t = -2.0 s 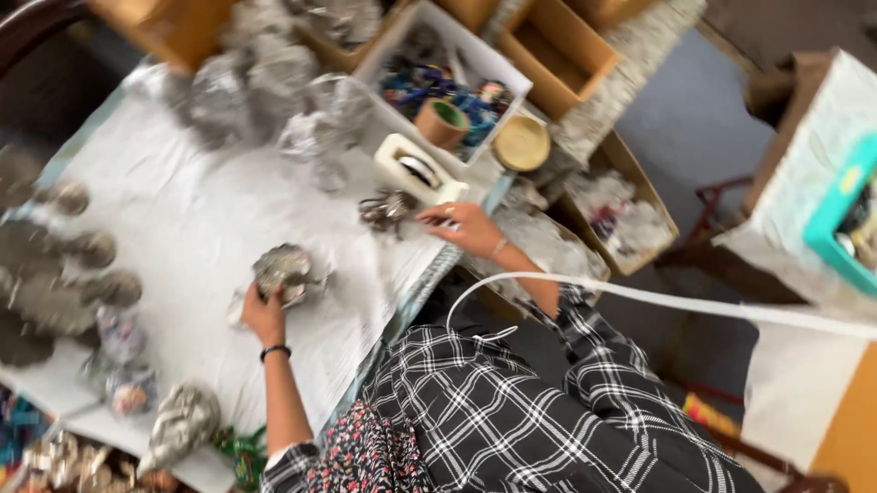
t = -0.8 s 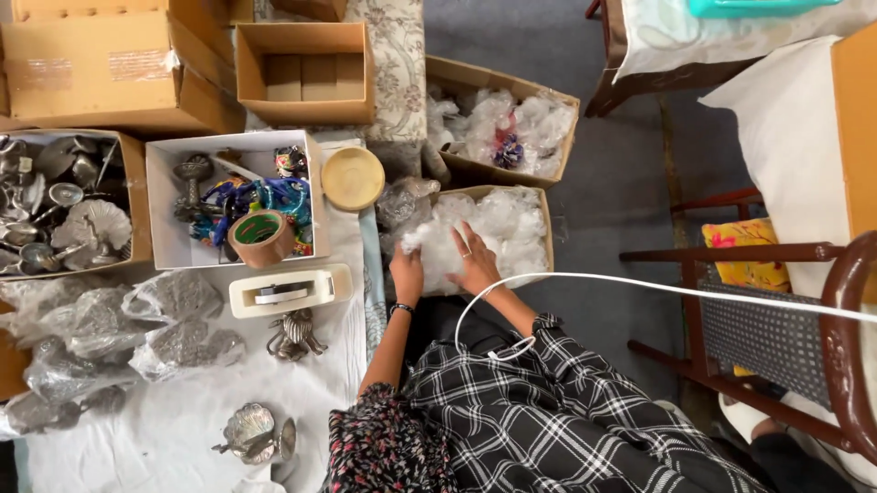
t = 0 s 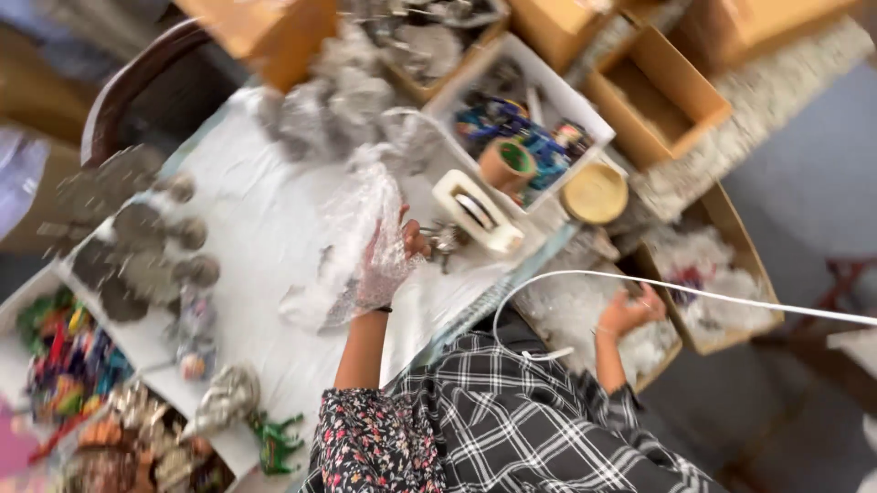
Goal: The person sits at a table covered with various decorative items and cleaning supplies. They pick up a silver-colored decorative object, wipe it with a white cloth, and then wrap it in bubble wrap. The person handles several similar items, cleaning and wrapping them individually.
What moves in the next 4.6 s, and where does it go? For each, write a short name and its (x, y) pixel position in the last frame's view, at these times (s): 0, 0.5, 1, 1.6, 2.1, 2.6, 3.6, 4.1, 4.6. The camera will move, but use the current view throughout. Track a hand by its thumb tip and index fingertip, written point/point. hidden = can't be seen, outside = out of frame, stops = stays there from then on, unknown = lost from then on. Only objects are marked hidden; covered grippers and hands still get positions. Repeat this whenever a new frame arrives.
silver scalloped ornament with round base: (348, 268) (348, 268) (348, 268) (348, 268) (348, 268) (327, 260) (306, 269) (278, 238) (273, 242)
clear bubble wrap sheet: (356, 249) (294, 276) (246, 247) (278, 247) (270, 234) (258, 294) (311, 271) (287, 286) (279, 278)
left hand: (391, 223)/(415, 208) (284, 271)/(316, 242) (234, 312)/(261, 267) (291, 285)/(284, 261) (287, 306)/(270, 298) (242, 310)/(230, 291) (382, 276)/(361, 250) (335, 247)/(331, 248) (374, 247)/(341, 233)
right hand: (615, 285)/(639, 280) (357, 241)/(360, 209) (296, 221)/(307, 208) (323, 205)/(330, 211) (319, 221)/(313, 219) (347, 260)/(341, 251) (343, 261)/(338, 255) (326, 262)/(317, 242) (308, 259)/(300, 245)

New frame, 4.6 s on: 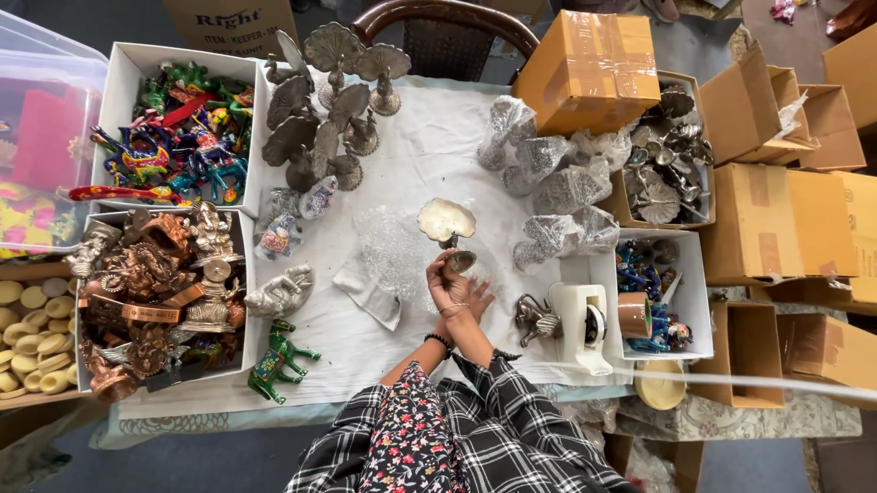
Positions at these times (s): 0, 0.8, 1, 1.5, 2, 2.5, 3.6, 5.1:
silver scalloped ornament with round base: (448, 227) (454, 239) (449, 234) (436, 242) (435, 242) (433, 247) (428, 276) (447, 273)
clear bubble wrap sheet: (418, 251) (439, 256) (439, 256) (428, 269) (419, 266) (421, 285) (435, 305) (463, 289)
left hand: (492, 300)/(484, 269) (458, 281)/(450, 253) (459, 266)/(450, 269) (420, 277)/(410, 263) (414, 285)/(410, 284) (412, 333)/(421, 331) (465, 359)/(475, 348) (454, 290)/(451, 277)
right hand: (461, 264)/(460, 248) (441, 276)/(443, 265) (448, 273)/(457, 262) (455, 267)/(450, 270) (456, 266)/(453, 269) (461, 270)/(450, 272) (465, 287)/(457, 290) (487, 299)/(482, 296)

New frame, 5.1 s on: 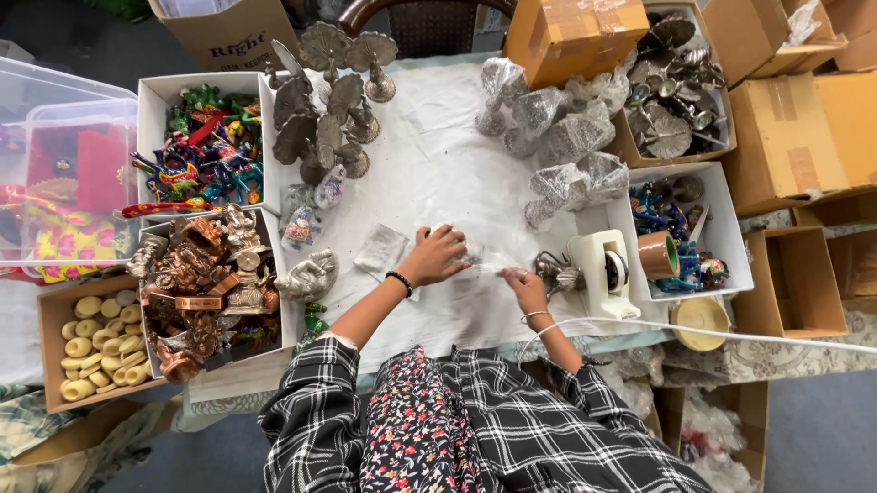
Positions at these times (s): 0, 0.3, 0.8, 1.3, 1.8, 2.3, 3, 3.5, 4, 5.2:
silver scalloped ornament with round base: (459, 252) (456, 259) (444, 256) (451, 248) (473, 269) (465, 274) (463, 279) (452, 268) (471, 261) (483, 251)
clear bubble wrap sheet: (469, 260) (470, 251) (463, 296) (472, 287) (463, 265) (451, 264) (434, 263) (458, 269) (474, 264) (483, 248)
left hand: (466, 265)/(462, 254) (457, 286)/(449, 259) (432, 351)/(432, 349) (454, 257)/(452, 254) (477, 286)/(474, 280) (460, 283)/(463, 281) (462, 291)/(463, 294) (453, 274)/(454, 273) (450, 264)/(447, 267) (474, 274)/(473, 257)
right hand: (503, 272)/(498, 270) (508, 271)/(508, 264) (522, 315)/(519, 316) (514, 320)/(512, 318) (512, 315)/(510, 310) (474, 279)/(476, 272) (414, 229)/(411, 208) (474, 266)/(477, 268) (498, 283)/(480, 277) (480, 271)/(482, 265)

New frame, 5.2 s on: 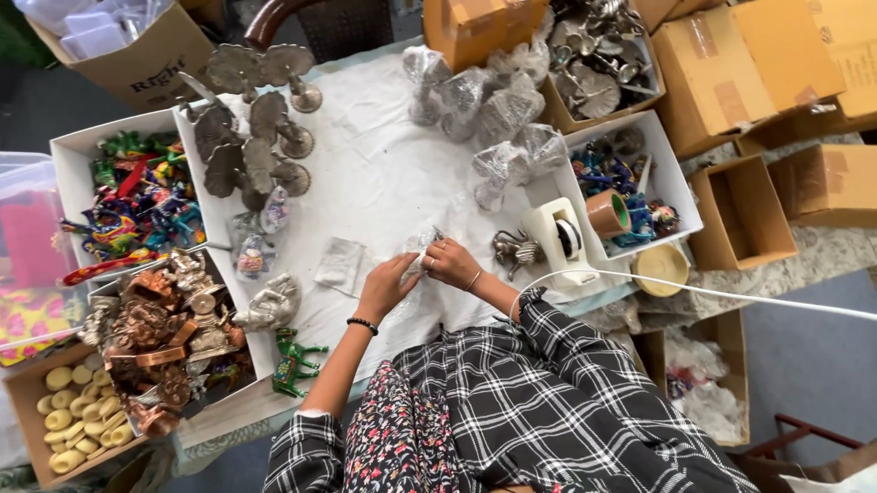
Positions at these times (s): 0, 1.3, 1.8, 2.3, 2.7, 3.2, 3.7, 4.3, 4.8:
silver scalloped ornament with round base: (422, 251) (442, 239) (428, 244) (423, 249) (414, 249) stops
clear bubble wrap sheet: (423, 246) (447, 233) (431, 241) (427, 244) (412, 248) (410, 248) (410, 247) (408, 248) (416, 249)
left hand: (418, 275)/(415, 258) (430, 257)/(427, 243) (415, 247)/(410, 237) (412, 251)/(420, 245) (412, 270)/(417, 266) (412, 271)/(413, 269) (409, 270)/(410, 256) (416, 264)/(406, 258) (413, 269)/(408, 264)
right hand: (427, 269)/(427, 263) (594, 284)/(609, 274) (809, 333)/(800, 328) (460, 235)/(451, 243) (422, 248)/(423, 254) (418, 258)/(423, 262) (417, 261)/(421, 269) (438, 239)/(416, 266) (449, 273)/(438, 279)

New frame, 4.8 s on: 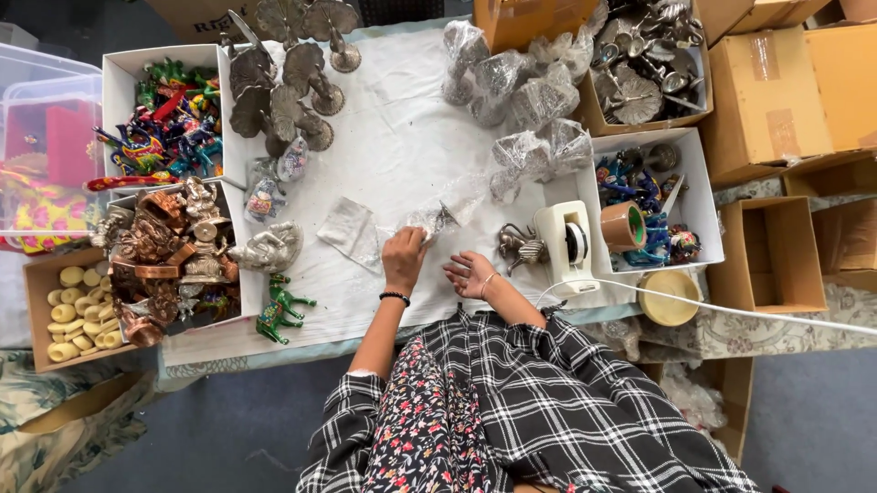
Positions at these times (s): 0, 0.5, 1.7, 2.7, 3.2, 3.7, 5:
silver scalloped ornament with round base: (429, 223) (433, 228) (448, 217) (446, 216) (440, 208) (432, 201) (420, 191)
clear bubble wrap sheet: (433, 220) (436, 227) (450, 212) (449, 209) (444, 202) (434, 197) (420, 195)
left hand: (426, 240)/(422, 233) (425, 267)/(401, 240) (449, 244)/(445, 233) (444, 230)/(434, 222) (432, 210)/(421, 204) (418, 195)/(411, 189) (400, 198)/(400, 178)
right hand: (463, 253)/(452, 257) (464, 252)/(455, 251) (604, 272)/(593, 271) (604, 282)/(600, 284) (619, 301)/(626, 304) (525, 224)/(520, 226) (402, 185)/(410, 198)

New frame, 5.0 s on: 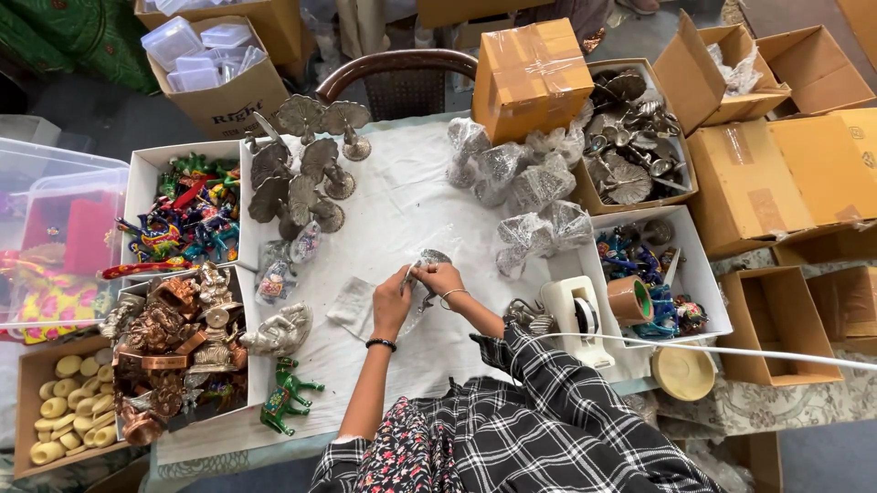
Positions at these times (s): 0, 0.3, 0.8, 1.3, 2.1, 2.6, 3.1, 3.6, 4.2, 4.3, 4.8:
silver scalloped ornament with round base: (428, 274) (429, 281) (433, 287) (429, 298) (454, 299) (453, 301) (456, 300) (455, 305) (456, 303) (456, 302) (436, 302)
clear bubble wrap sheet: (428, 278) (426, 288) (432, 293) (428, 304) (455, 308) (452, 305) (456, 302) (457, 305) (458, 299) (457, 298) (437, 302)
left hand: (409, 281)/(409, 262) (422, 283)/(415, 269) (427, 298)/(422, 289) (423, 342)/(419, 320) (451, 354)/(444, 347) (452, 369)/(438, 361) (448, 386)/(433, 366) (470, 363)/(461, 349) (476, 370)/(469, 342) (475, 371)/(473, 344) (471, 365)/(452, 345)
right hand: (411, 268)/(418, 280) (421, 276)/(438, 288) (437, 287)/(437, 296) (434, 300)/(441, 293) (475, 292)/(477, 283) (473, 294)/(476, 286) (476, 295)/(478, 288) (475, 303)/(481, 294) (476, 309)/(482, 299) (476, 309)/(481, 298) (476, 324)/(468, 309)

